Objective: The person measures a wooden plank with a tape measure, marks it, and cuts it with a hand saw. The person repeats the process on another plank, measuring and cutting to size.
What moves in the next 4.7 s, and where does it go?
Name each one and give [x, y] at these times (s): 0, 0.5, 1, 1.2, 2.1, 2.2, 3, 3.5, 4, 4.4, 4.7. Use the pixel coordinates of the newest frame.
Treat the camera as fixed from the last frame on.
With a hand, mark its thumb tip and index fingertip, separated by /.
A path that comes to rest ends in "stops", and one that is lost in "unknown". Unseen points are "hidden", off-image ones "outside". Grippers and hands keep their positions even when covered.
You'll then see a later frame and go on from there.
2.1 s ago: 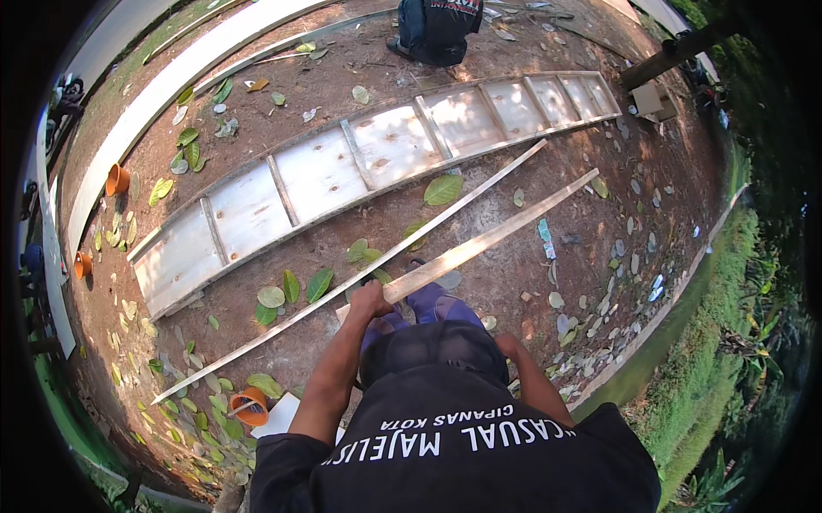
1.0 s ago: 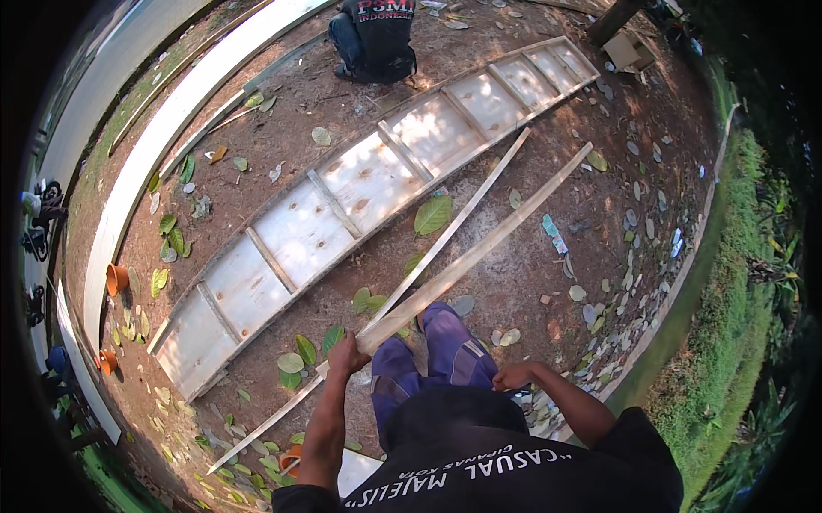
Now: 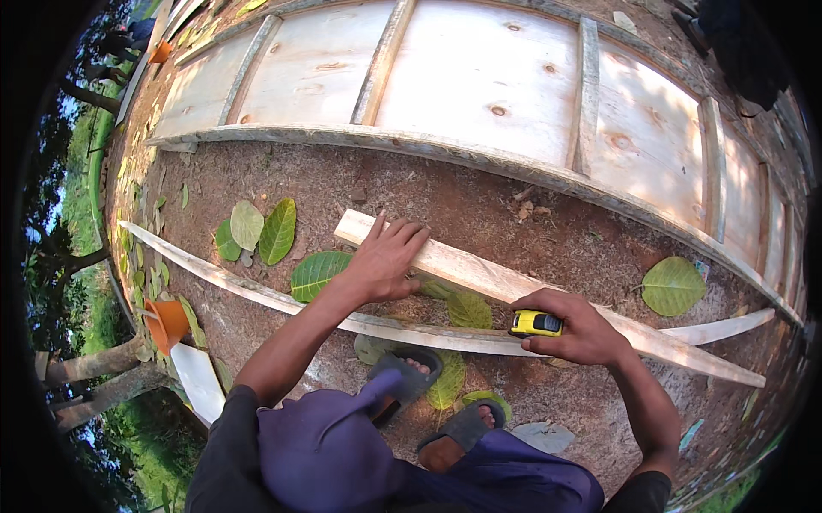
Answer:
thick wooden plank: [533, 291] [537, 314] [537, 314] [537, 314] [598, 333] [607, 344] [521, 316] [528, 323] [524, 319] [550, 318] [551, 319]
yellow and black tape measure: [537, 324] [486, 304] [496, 332] [584, 320] [621, 346] [613, 363] [607, 336] [628, 340] [624, 339] [622, 337] [610, 335]
left hand: [420, 279]/[425, 229] [450, 302]/[446, 284] [414, 276]/[408, 286] [339, 200]/[337, 213] [349, 232]/[351, 204] [346, 237]/[350, 210] [324, 217]/[347, 219] [339, 237]/[346, 215] [353, 235]/[347, 217] [343, 215]/[344, 204] [301, 203]/[302, 192]
right hand: [533, 347]/[524, 310] [475, 320]/[480, 287] [480, 344]/[491, 315] [564, 330]/[575, 306] [608, 351]/[615, 334] [600, 367]/[607, 350] [601, 346]/[605, 331] [619, 346]/[623, 333] [616, 345]/[620, 330] [612, 343]/[618, 327] [603, 341]/[608, 324]

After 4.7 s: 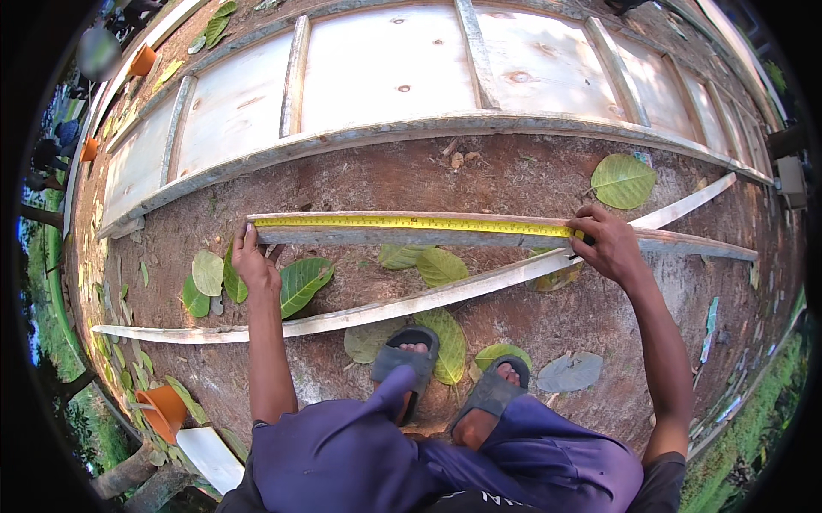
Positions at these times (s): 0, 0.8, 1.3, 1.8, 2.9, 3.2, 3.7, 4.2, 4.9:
thick wooden plank: [514, 233] [525, 239] [525, 239] [525, 239] [525, 239] [527, 238] [543, 240] [555, 238] [512, 238]
yellow and black tape measure: [579, 233] [567, 230] [561, 231] [560, 233] [541, 228] [550, 252] [534, 288] [510, 252] [510, 163]
left hand: [249, 226]/[247, 219] [387, 235]/[381, 220] [461, 233]/[460, 226] [461, 235]/[458, 230] [465, 235]/[438, 197] [460, 231]/[430, 205] [459, 228]/[437, 227] [458, 226]/[440, 225] [482, 223]/[469, 221]
right hand: [576, 241]/[572, 225] [561, 235]/[560, 224] [559, 234]/[557, 225] [558, 234]/[556, 227] [530, 229]/[542, 193] [538, 255]/[551, 234] [525, 296]/[533, 276] [499, 256]/[501, 239] [505, 167]/[516, 154]

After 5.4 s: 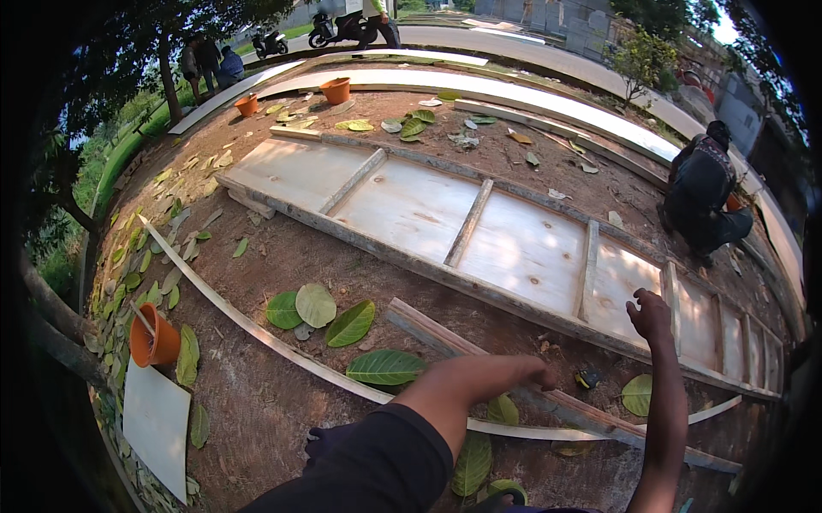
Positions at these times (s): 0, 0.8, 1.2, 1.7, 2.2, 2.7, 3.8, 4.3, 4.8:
thick wooden plank: [572, 409] [596, 423] stops
left hand: [547, 396]/[545, 393] [539, 393]/[530, 391] [544, 388]/[532, 384] stops
right hand: [631, 309]/[639, 302] [637, 332]/[641, 333] [631, 344]/[636, 344] [629, 343]/[633, 342] stops

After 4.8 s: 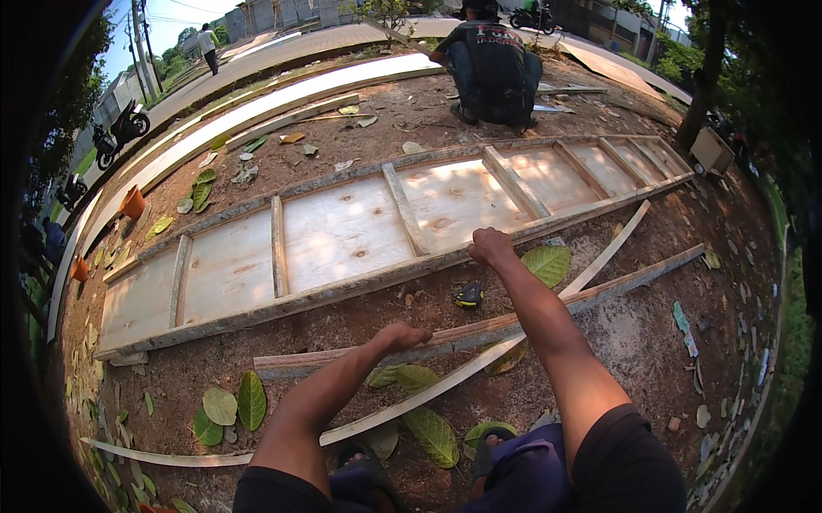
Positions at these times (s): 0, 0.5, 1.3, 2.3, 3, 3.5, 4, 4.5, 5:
thick wooden plank: [491, 330] [492, 329] [493, 329] [490, 333] [495, 341] [513, 347] [498, 347] [489, 343] [489, 335]
hand saw with orange handle: hidden hidden hidden [559, 169] [559, 169] [559, 169] [546, 168] [540, 166] [569, 202]
left hand: [430, 338]/[418, 339] [432, 338]/[420, 339] [428, 337]/[420, 339] [421, 347]/[421, 345] [413, 354]/[389, 362] [406, 365]/[386, 366] [414, 362]/[391, 365] [417, 360]/[392, 367] [426, 345]/[404, 349]
right hand: [475, 247]/[479, 243] [475, 247]/[481, 243] [475, 248]/[480, 243] [496, 242]/[503, 239] [581, 235]/[582, 241] [591, 211]/[598, 211] [588, 213]/[597, 215] [570, 205]/[570, 208] [651, 212]/[648, 216]

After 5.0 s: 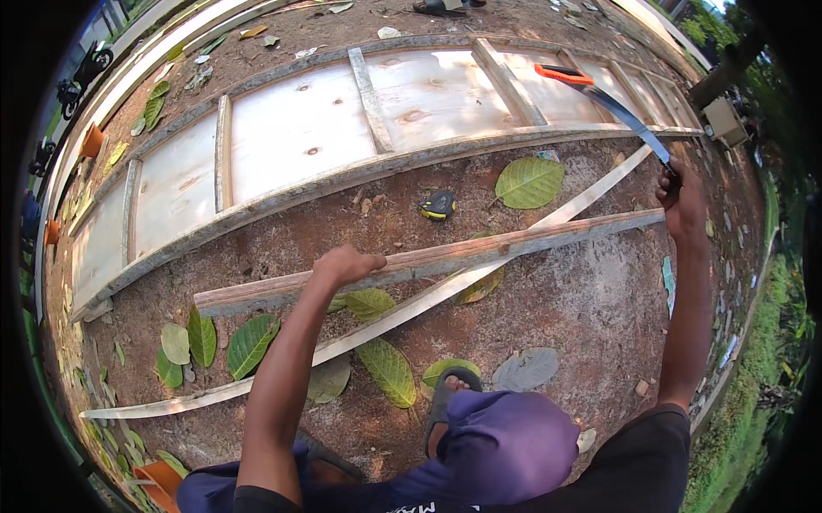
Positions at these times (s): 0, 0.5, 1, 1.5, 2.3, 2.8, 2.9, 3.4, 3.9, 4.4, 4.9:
thick wooden plank: [456, 255] [446, 255] [444, 256] [433, 257] [479, 271] stops
hand saw with orange handle: [611, 105] [498, 474] hidden [476, 323] [487, 316] [439, 324] [439, 327] [431, 334] [427, 317] [436, 331] [430, 289]
left hand: [380, 264]/[356, 266] [393, 257]/[377, 252] [396, 255]/[379, 249] [375, 262]/[353, 254] [427, 283]/[395, 284] stops
right hand: [671, 156]/[667, 158] [685, 296]/[691, 302] [540, 251]/[549, 230] [453, 407]/[462, 379] [491, 393]/[502, 367] [459, 399]/[472, 375] [458, 400]/[471, 376] [460, 405]/[473, 382] [458, 402]/[470, 378] [465, 400]/[476, 376] [455, 371]/[467, 347]

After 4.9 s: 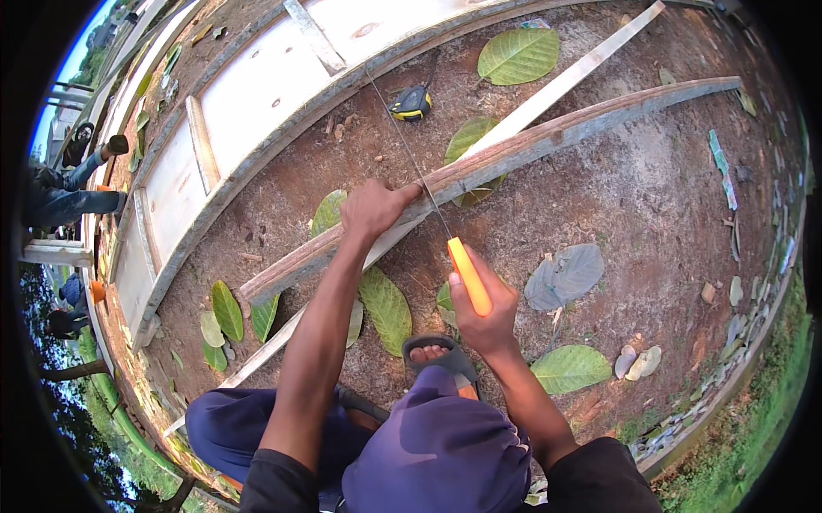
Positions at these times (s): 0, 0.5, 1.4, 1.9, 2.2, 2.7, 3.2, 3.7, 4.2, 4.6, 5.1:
hand saw with orange handle: [430, 199] [435, 214] [448, 241] [468, 279] [415, 163] [426, 181] [439, 217] [448, 251] [460, 285] [452, 258] [457, 278]
left hand: [416, 193]/[390, 208] [396, 179]/[386, 202] [384, 179]/[378, 206] stops
right hand: [458, 290]/[469, 257] [463, 303]/[475, 272] [473, 319]/[480, 288] [487, 349]/[495, 317] [441, 251]/[450, 222] [448, 263]/[456, 232] [463, 302]/[472, 273] [473, 324]/[480, 296] [485, 351]/[495, 322] [479, 335]/[488, 306] [480, 341]/[490, 317]

